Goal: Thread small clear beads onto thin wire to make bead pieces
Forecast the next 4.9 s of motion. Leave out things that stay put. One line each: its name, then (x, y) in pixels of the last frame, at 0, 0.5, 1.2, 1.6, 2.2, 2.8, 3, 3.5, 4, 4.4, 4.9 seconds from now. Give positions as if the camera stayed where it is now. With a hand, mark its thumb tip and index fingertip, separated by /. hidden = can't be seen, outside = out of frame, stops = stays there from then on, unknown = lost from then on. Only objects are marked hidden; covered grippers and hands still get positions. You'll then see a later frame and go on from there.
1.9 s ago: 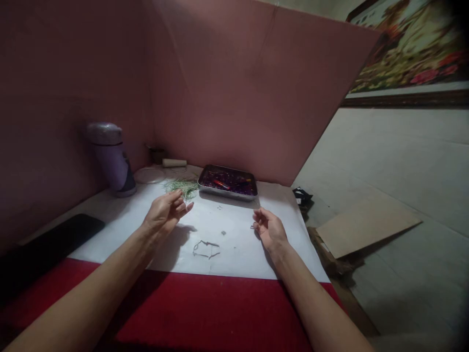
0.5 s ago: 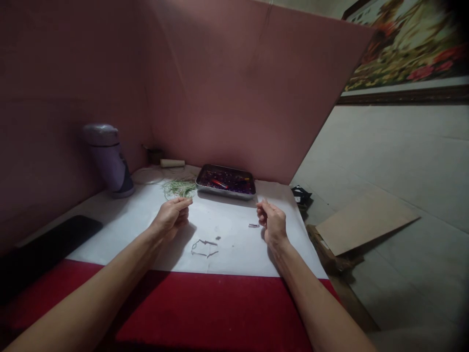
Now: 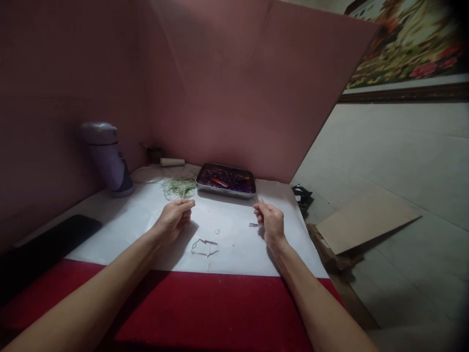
left hand: (198, 202)/(190, 207) (200, 203)/(191, 209) (192, 197)/(183, 204) (205, 209)/(202, 202) (213, 215)/(212, 214) (210, 213)/(210, 212) (210, 213)/(211, 213) (218, 222)/(218, 226) (211, 212)/(212, 214) (217, 217)/(218, 216) (207, 210)/(206, 210)
right hand: (259, 200)/(254, 208) (215, 232)/(212, 234) (221, 231)/(220, 235) (232, 220)/(226, 214) (226, 226)/(220, 210) (218, 237)/(210, 228) (217, 240)/(211, 233) (213, 243)/(208, 238) (215, 244)/(215, 238) (209, 253)/(209, 246) (207, 256)/(208, 247)

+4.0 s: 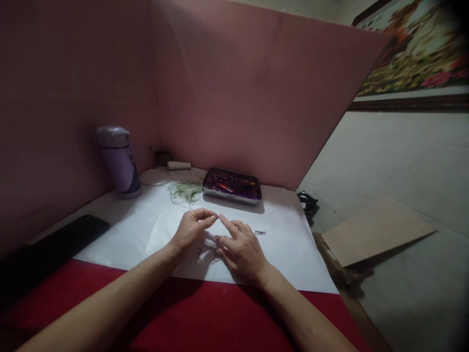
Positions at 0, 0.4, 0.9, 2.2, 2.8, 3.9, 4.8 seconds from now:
left hand: (218, 217)/(218, 219) (223, 223)/(225, 221) (214, 215)/(212, 215) (216, 219)/(213, 213) (218, 222)/(215, 217) (217, 217)/(213, 215) (225, 226)/(227, 225)
right hand: (221, 250)/(220, 244) (214, 259)/(214, 252) (212, 262)/(213, 253) (228, 236)/(224, 230) (227, 234)/(221, 236) (222, 229)/(223, 240) (224, 231)/(225, 242)

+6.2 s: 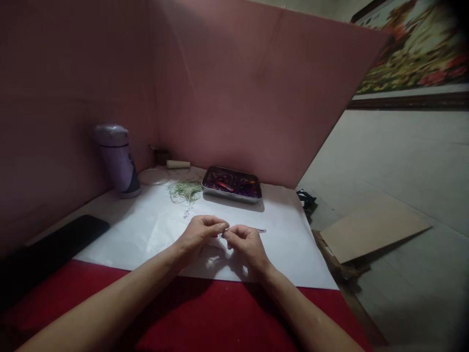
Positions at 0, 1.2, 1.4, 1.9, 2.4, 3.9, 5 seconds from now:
left hand: (227, 226)/(228, 228) (224, 221)/(220, 225) (224, 220)/(220, 224) (232, 225)/(234, 225) (232, 231)/(232, 238) (228, 231)/(225, 234) (231, 235)/(229, 239)
right hand: (225, 232)/(227, 242) (229, 227)/(225, 236) (226, 229)/(223, 238) (233, 227)/(232, 230) (263, 206)/(263, 205) (231, 234)/(231, 238) (238, 226)/(235, 227)

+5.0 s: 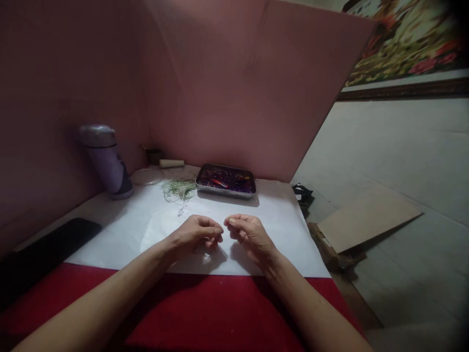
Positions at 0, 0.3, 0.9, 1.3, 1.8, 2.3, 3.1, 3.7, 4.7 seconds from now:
left hand: (223, 230)/(222, 235) (223, 229)/(223, 234) (220, 234)/(218, 234) (223, 239)/(220, 240) (223, 239)/(221, 238) (219, 234)/(219, 234) (213, 228)/(215, 229) (220, 221)/(220, 224) (216, 217)/(216, 220)
right hand: (230, 221)/(227, 223) (230, 220)/(227, 223) (245, 206)/(243, 207) (260, 200)/(260, 199) (262, 200)/(261, 200) (262, 200)/(262, 199) (241, 208)/(239, 210) (220, 226)/(220, 233) (235, 213)/(233, 215)

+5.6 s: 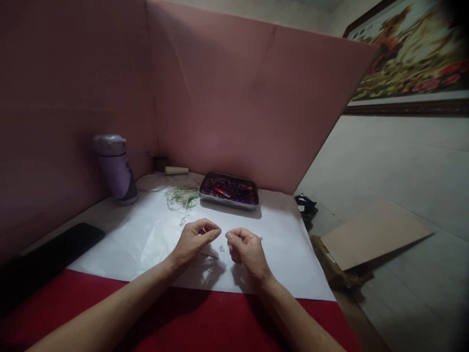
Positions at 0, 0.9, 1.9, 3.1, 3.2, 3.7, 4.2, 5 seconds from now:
left hand: (220, 231)/(220, 235) (184, 208)/(185, 209) (189, 214)/(191, 214) (222, 232)/(223, 234) stops

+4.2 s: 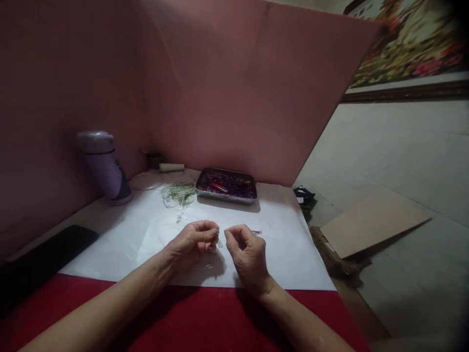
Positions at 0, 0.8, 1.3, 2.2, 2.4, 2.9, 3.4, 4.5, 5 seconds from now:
left hand: (219, 232)/(217, 233) (219, 230)/(217, 231) (219, 232)/(218, 230) (220, 233)/(219, 230) (220, 233)/(218, 231) (219, 232)/(219, 230) (220, 232)/(218, 230) (222, 234)/(218, 236) (213, 223)/(209, 228)
right hand: (229, 234)/(227, 239) (228, 235)/(227, 240) (229, 235)/(227, 239) (228, 235)/(227, 239) (229, 235)/(227, 238) (229, 235)/(226, 239) (229, 236)/(226, 240) (225, 237)/(222, 240) (234, 225)/(232, 231)

